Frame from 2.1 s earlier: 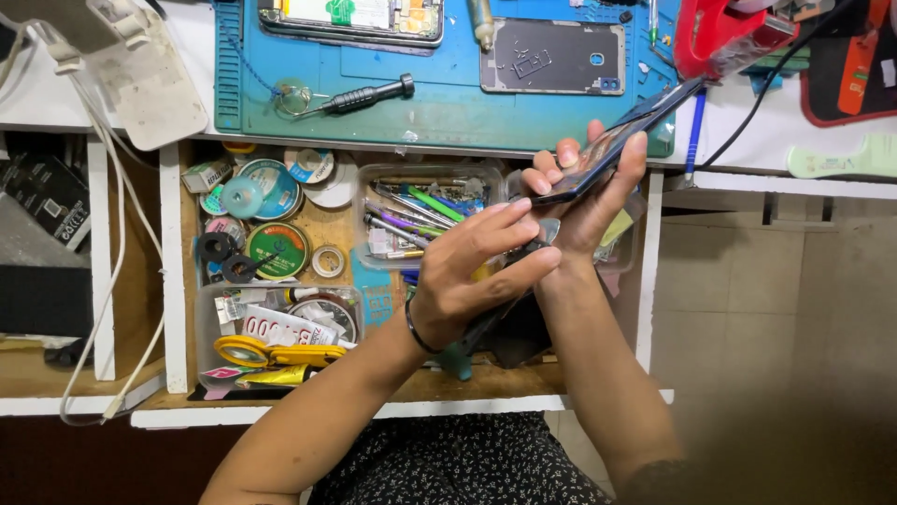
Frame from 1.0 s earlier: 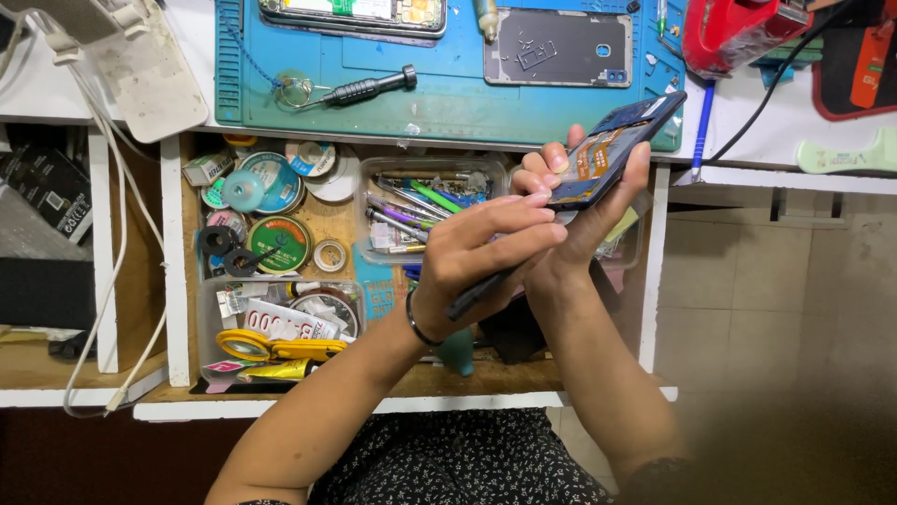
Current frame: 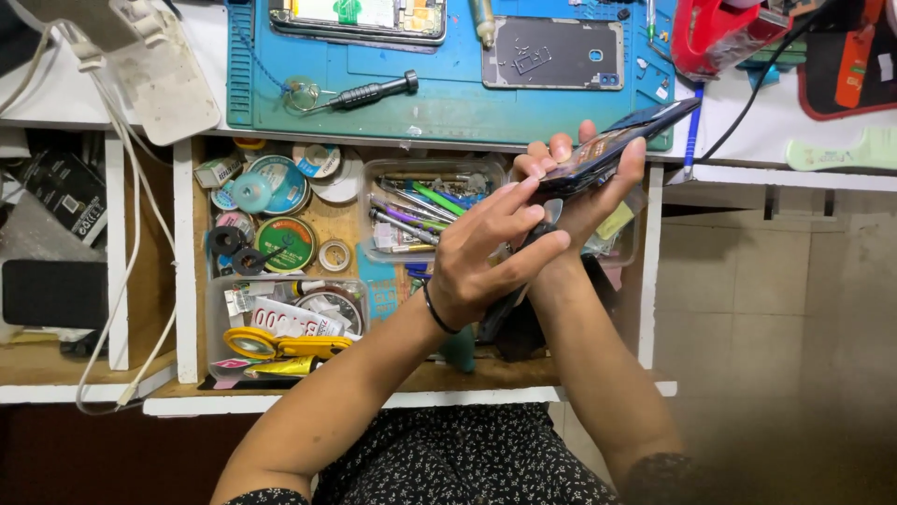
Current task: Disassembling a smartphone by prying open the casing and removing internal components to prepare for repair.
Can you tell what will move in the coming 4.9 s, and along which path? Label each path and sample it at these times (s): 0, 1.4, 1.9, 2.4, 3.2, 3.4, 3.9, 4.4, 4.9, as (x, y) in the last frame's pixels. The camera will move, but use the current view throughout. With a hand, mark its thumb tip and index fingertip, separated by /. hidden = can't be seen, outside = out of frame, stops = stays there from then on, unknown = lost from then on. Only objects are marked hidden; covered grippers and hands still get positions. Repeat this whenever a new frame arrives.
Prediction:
opened smartphone with orange flex cables: (614, 151) (555, 123) (551, 129) (582, 145) (589, 147) (587, 140) (587, 145) (597, 141) (575, 132)
dark blue phone midframe: (614, 147) (555, 123) (551, 129) (582, 143) (589, 144) (587, 139) (587, 142) (597, 138) (575, 129)
black pry tool with metal blade: (516, 274) (466, 228) (421, 250) (489, 249) (496, 246) (492, 248) (494, 245) (487, 241) (456, 229)
left hand: (549, 241)/(567, 242) (506, 218)/(488, 163) (435, 263)/(478, 194) (514, 222)/(526, 205) (513, 206)/(530, 200) (511, 216)/(530, 208) (514, 207)/(530, 203) (503, 206)/(515, 195) (494, 210)/(504, 189)
right hand: (640, 157)/(588, 128) (594, 136)/(508, 89) (606, 131)/(499, 108) (648, 141)/(559, 128) (649, 155)/(561, 130) (646, 148)/(554, 123) (646, 148)/(554, 125) (653, 150)/(566, 121) (631, 134)/(535, 118)

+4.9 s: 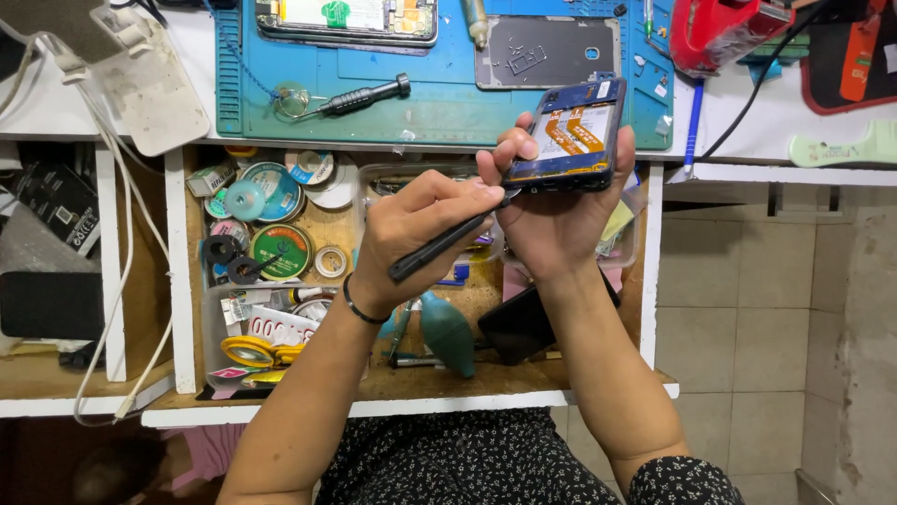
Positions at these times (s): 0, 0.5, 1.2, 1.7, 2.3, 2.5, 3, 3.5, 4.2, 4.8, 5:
opened smartphone with orange flex cables: (569, 136) (563, 135) (564, 141) (564, 139) (535, 138) (487, 159) (483, 212) (472, 249) (503, 158) (494, 152) (496, 152)
dark blue phone midframe: (569, 133) (563, 132) (564, 137) (564, 135) (535, 137) (487, 159) (483, 212) (472, 249) (503, 158) (494, 152) (496, 152)
black pry tool with metal blade: (448, 238) (459, 254) (436, 224) (438, 232) (355, 264) (379, 263) (419, 262) (449, 303) (443, 200) (420, 189) (417, 185)
left hand: (487, 219)/(496, 198) (482, 218)/(505, 205) (476, 214)/(483, 185) (480, 222)/(490, 195) (387, 201)/(403, 213) (445, 225)/(397, 228) (473, 251)/(406, 214) (421, 263)/(443, 241) (512, 222)/(483, 192) (483, 202)/(427, 209) (483, 200)/(423, 206)
right hand: (626, 138)/(528, 122) (623, 133)/(517, 116) (628, 138)/(531, 129) (623, 136)/(517, 123) (585, 124)/(476, 132) (537, 142)/(438, 157) (521, 189)/(441, 234) (495, 217)/(471, 205) (504, 174)/(570, 68) (497, 161)/(534, 87) (496, 163)/(543, 92)

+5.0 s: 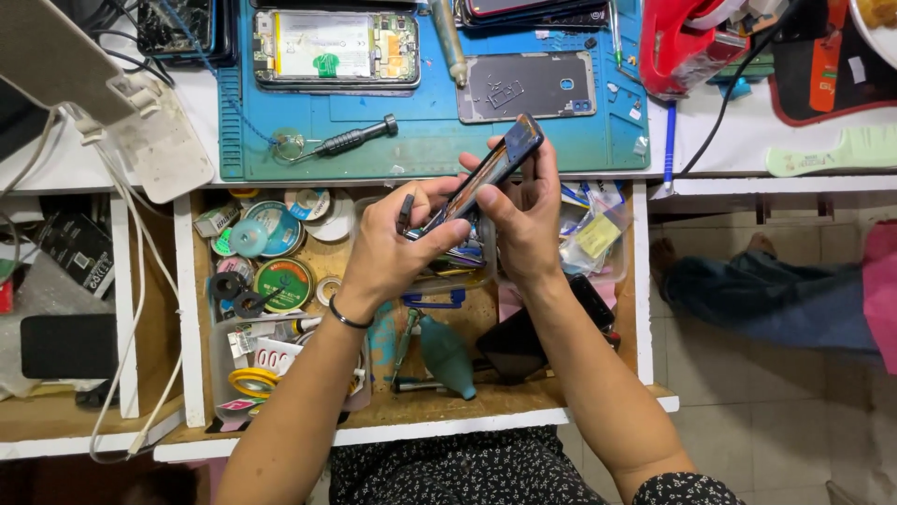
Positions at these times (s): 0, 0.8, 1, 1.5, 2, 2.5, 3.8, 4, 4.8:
opened smartphone with orange flex cables: (479, 180) (493, 183) (479, 194) (482, 198) (515, 194) (509, 193) (493, 189) (488, 191) (477, 196)
dark blue phone midframe: (479, 180) (493, 183) (479, 194) (482, 195) (515, 192) (509, 192) (492, 186) (488, 188) (477, 193)
black pry tool with metal blade: (406, 215) (337, 246) (339, 303) (430, 332) (449, 334) (408, 298) (450, 297) stops
left hand: (469, 225)/(414, 233) (348, 213)/(377, 220) (324, 297)/(389, 252) (486, 300)/(477, 293) (502, 299)/(502, 290) (466, 274)/(470, 258) (499, 256)/(499, 255) (495, 257)/(495, 255) (494, 265)/(494, 261)
right hand: (479, 191)/(521, 122) (464, 207)/(552, 124) (439, 224)/(533, 133) (434, 262)/(547, 151) (514, 219)/(586, 178) (465, 207)/(572, 172) (445, 207)/(527, 152) (442, 207)/(524, 155) (438, 211)/(523, 157)

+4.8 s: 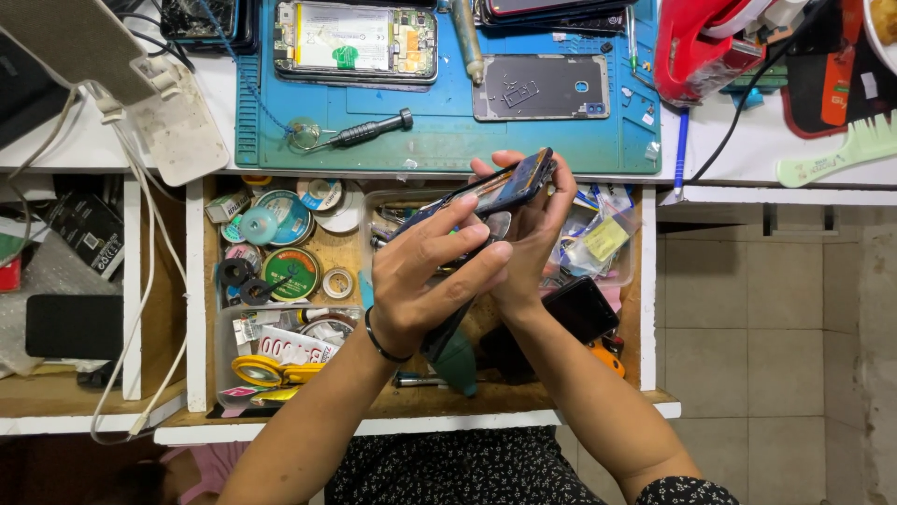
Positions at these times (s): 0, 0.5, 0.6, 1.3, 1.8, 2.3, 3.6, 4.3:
opened smartphone with orange flex cables: (491, 194) (490, 195) (493, 196) (477, 192) (514, 172) (501, 183) (473, 199) (473, 201)
dark blue phone midframe: (491, 191) (490, 194) (493, 194) (477, 189) (514, 171) (501, 182) (473, 198) (473, 199)
black pry tool with metal blade: (461, 295) (467, 302) (468, 315) (457, 297) (463, 278) stops
left hand: (508, 261)/(509, 256) (505, 258)/(516, 257) (507, 264)/(520, 267) (508, 268)/(507, 266) (506, 250)/(510, 243) (487, 259)/(512, 246) (494, 267)/(523, 248) (493, 264)/(513, 254)
right hand: (451, 208)/(539, 157) (460, 204)/(562, 169) (457, 201)/(565, 164) (453, 208)/(543, 146) (534, 171)/(544, 143) (559, 173)/(550, 133) (537, 188)/(535, 151) (539, 194)/(534, 152)

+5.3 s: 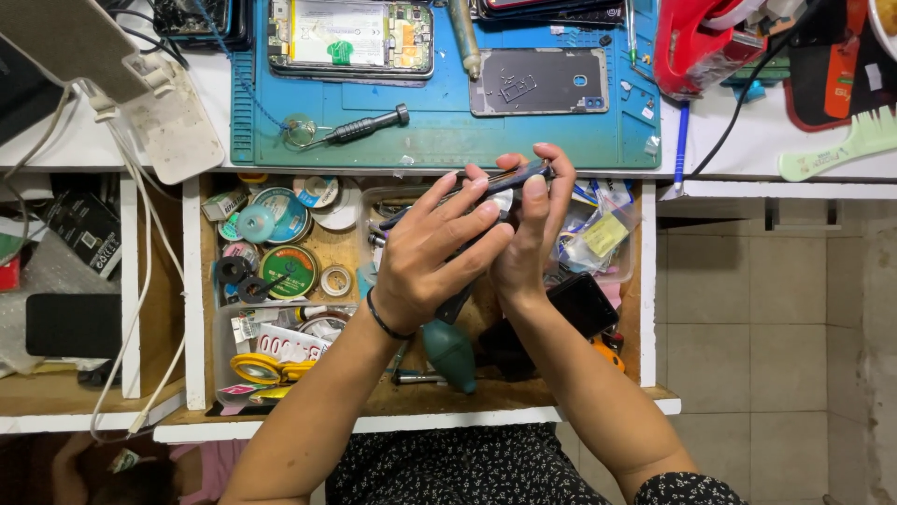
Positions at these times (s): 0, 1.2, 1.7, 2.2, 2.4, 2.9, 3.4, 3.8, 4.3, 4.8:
opened smartphone with orange flex cables: (474, 194) (512, 175) (538, 166) (535, 168) (541, 168) (558, 161) (547, 162) (545, 161) (546, 163) (554, 163)
dark blue phone midframe: (474, 192) (512, 174) (538, 165) (535, 166) (541, 166) (558, 159) (547, 160) (545, 160) (546, 161) (554, 161)
black pry tool with metal blade: (471, 267) (456, 263) (455, 259) (449, 256) (442, 252) (446, 253) (447, 254) (453, 253) (439, 249) (443, 242)
left hand: (494, 251)/(512, 234) (486, 241)/(498, 233) (487, 232)/(497, 226) (481, 239)/(493, 229) (476, 233)/(485, 229) (478, 233)/(490, 226) (478, 229)/(493, 226) (482, 232)/(499, 226) (468, 230)/(487, 226) (480, 222)/(491, 219)
right hand: (536, 181)/(534, 148) (584, 176)/(587, 134) (617, 175)/(621, 130) (624, 169)/(620, 128) (631, 169)/(625, 130) (659, 167)/(647, 129) (633, 150)/(625, 122) (623, 144)/(610, 121) (628, 154)/(621, 121) (640, 168)/(643, 125)

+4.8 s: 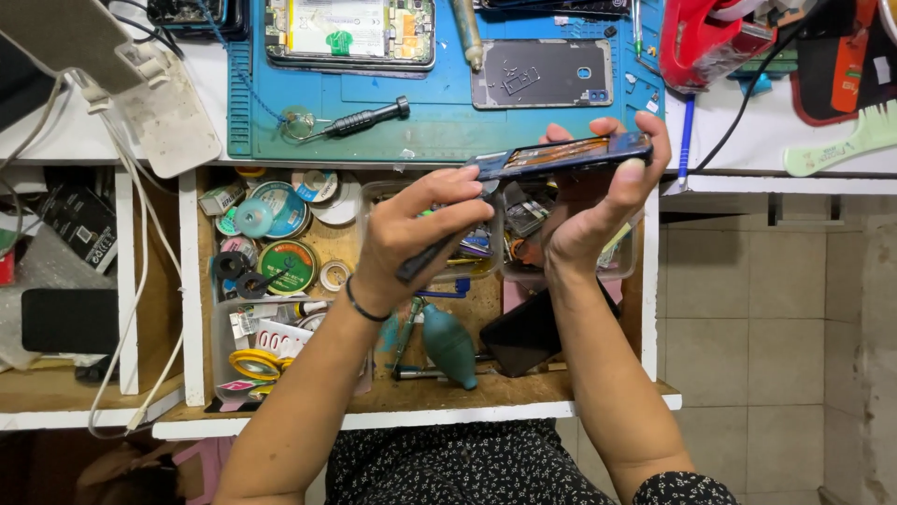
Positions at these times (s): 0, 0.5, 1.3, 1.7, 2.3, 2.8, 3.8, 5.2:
opened smartphone with orange flex cables: (558, 157) (547, 156) (576, 172) (570, 167) (568, 179) (583, 180) (587, 182) (561, 205)
dark blue phone midframe: (558, 156) (547, 155) (576, 170) (570, 163) (562, 146) (579, 162) (589, 180) (512, 148)
black pry tool with metal blade: (444, 238) (448, 244) (473, 261) (469, 250) (455, 247) (485, 282) (393, 249) hidden
left hand: (482, 217)/(493, 215) (482, 224)/(494, 216) (493, 246)/(519, 241) (491, 227)/(512, 228) (480, 227)/(500, 224) (519, 263)/(534, 267) (405, 265)/(375, 256) (457, 219)/(480, 176)
right hand: (646, 163)/(648, 118) (635, 151)/(633, 118) (684, 217)/(676, 141) (677, 199)/(665, 139) (669, 180)/(641, 133) (659, 177)/(616, 138) (659, 141)/(588, 123) (644, 156)/(590, 115)

